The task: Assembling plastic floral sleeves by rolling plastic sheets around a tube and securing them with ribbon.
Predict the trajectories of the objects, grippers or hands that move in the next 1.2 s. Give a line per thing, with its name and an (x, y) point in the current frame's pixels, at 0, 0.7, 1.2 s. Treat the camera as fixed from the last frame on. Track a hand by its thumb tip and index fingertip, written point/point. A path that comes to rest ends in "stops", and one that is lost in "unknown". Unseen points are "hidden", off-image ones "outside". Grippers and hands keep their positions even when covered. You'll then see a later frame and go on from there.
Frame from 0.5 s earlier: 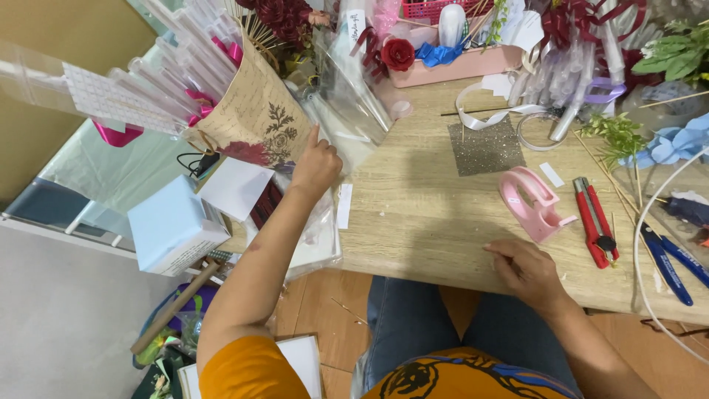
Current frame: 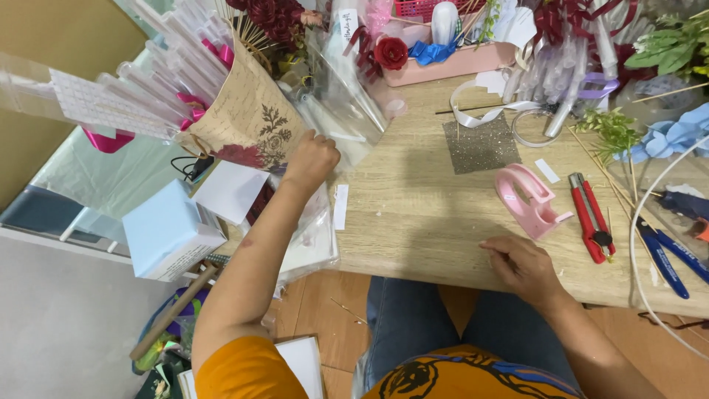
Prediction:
left hand: (325, 156)/(326, 159) (339, 161)/(339, 162) (343, 160)/(344, 160)

